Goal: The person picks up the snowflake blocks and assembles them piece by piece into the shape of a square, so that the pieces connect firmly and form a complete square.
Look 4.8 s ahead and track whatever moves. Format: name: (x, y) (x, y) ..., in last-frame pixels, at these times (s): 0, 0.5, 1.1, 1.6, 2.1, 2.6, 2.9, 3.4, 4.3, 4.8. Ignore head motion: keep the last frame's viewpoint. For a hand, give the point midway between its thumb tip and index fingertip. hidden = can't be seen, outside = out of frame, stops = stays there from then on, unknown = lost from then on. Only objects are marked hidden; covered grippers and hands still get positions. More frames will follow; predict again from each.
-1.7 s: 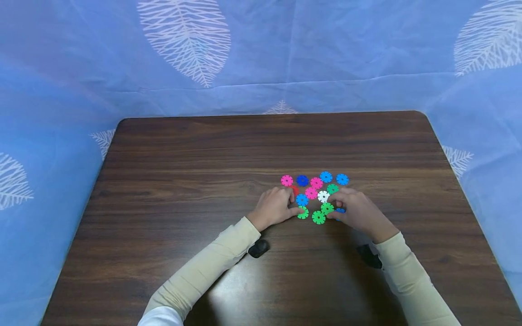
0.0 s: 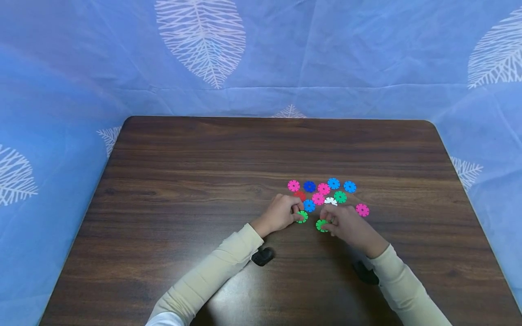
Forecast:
light green snowflake block: (303, 216) (291, 213) (285, 208) (284, 208) (283, 208) (283, 208) (283, 210) (277, 212) (262, 212) (253, 212)
light green snowflake block: (322, 225) (310, 219) (302, 209) (296, 210) (293, 210) (293, 210) (293, 212) (288, 213) (271, 212) (261, 213)
left hand: (309, 216) (298, 214) (292, 209) (291, 210) (290, 211) (290, 212) (291, 214) (287, 217) (283, 214) (273, 215)
right hand: (327, 226) (316, 217) (308, 205) (302, 205) (300, 205) (300, 205) (300, 206) (295, 208) (303, 208) (342, 212)

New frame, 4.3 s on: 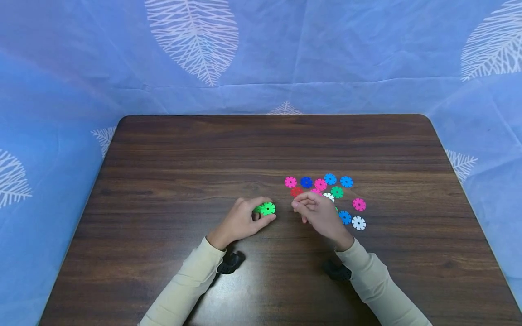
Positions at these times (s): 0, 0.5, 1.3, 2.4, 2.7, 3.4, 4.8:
light green snowflake block: (259, 209) (250, 209) (246, 206) (254, 206) (256, 207) (259, 210) (255, 216)
light green snowflake block: (268, 208) (258, 210) (255, 206) (263, 202) (266, 203) (268, 207) (264, 213)
light green snowflake block: (332, 211) (332, 211) (331, 208) (301, 197) (287, 201) (280, 204) (275, 211)
left hand: (280, 211) (270, 211) (267, 207) (276, 204) (279, 206) (281, 210) (279, 214)
right hand: (300, 204) (339, 207) (339, 211) (310, 196) (296, 201) (287, 205) (284, 211)

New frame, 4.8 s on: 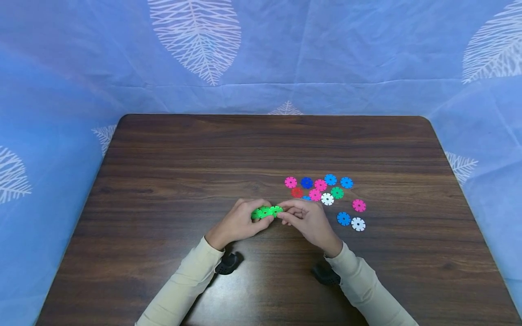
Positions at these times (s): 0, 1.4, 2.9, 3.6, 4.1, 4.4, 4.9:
light green snowflake block: (276, 211) (265, 210) (266, 207) (270, 206) stops
light blue snowflake block: (307, 198) (306, 202) (307, 199) (285, 204) (282, 207) stops
right hand: (285, 211) (311, 202) (314, 197) (294, 200) (289, 203) stops

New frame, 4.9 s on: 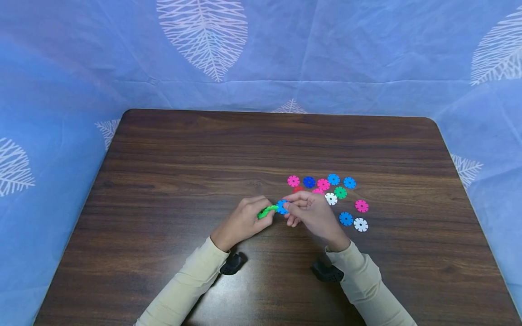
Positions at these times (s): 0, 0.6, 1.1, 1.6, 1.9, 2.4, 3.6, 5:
light green snowflake block: (272, 208) (273, 213) (274, 213) (276, 213) (273, 214) (267, 212) (260, 211) (259, 213)
light blue snowflake block: (283, 207) (281, 212) (283, 211) (285, 209) (282, 213) (277, 208) (273, 208) (271, 210)
light blue snowflake block: (346, 219) (346, 219) (346, 219) (346, 219) (346, 219) (346, 219) (348, 215) (289, 206)
right hand: (289, 203) (288, 208) (291, 207) (292, 205) (292, 204) (338, 200) (355, 215) (298, 204)

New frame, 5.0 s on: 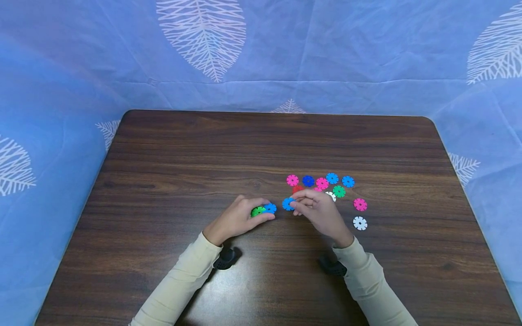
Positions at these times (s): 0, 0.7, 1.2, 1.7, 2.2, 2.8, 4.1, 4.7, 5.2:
light green snowflake block: (259, 212) (259, 214) (260, 213) (261, 213) (262, 214) (257, 210) (245, 208) (250, 209) (251, 212)
light blue snowflake block: (270, 209) (271, 211) (271, 212) (272, 211) (273, 211) (265, 203) (245, 197) (249, 199) (250, 200)
light blue snowflake block: (288, 204) (280, 207) (280, 208) (280, 209) (282, 207) (271, 194) (246, 187) (250, 189) (253, 190)
white snowflake block: (360, 223) (360, 223) (360, 223) (360, 223) (360, 223) (360, 223) (360, 221) (355, 208) (310, 194)
left hand: (280, 212) (280, 214) (281, 215) (282, 215) (284, 213) (275, 203) (251, 186) (254, 187) (257, 189)
right hand: (297, 203) (289, 206) (288, 206) (287, 206) (295, 203) (324, 213) (368, 224) (364, 206) (321, 196)

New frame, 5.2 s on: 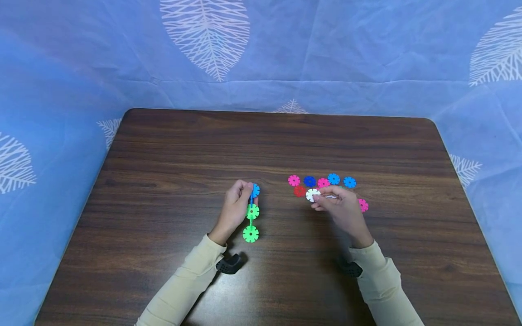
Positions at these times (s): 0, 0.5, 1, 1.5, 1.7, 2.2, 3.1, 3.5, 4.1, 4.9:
white snowflake block: (312, 195) (281, 193) (271, 195) (270, 194) (270, 194) (268, 197) (259, 194) (260, 194) stops
pink snowflake block: (363, 206) (363, 206) (363, 206) (363, 206) (363, 206) (363, 206) (363, 206) (363, 206) (364, 202) (353, 188)
right hand: (322, 197) (289, 191) (278, 194) (277, 196) (277, 197) (275, 201) (318, 205) (369, 201) (371, 205) (358, 186)

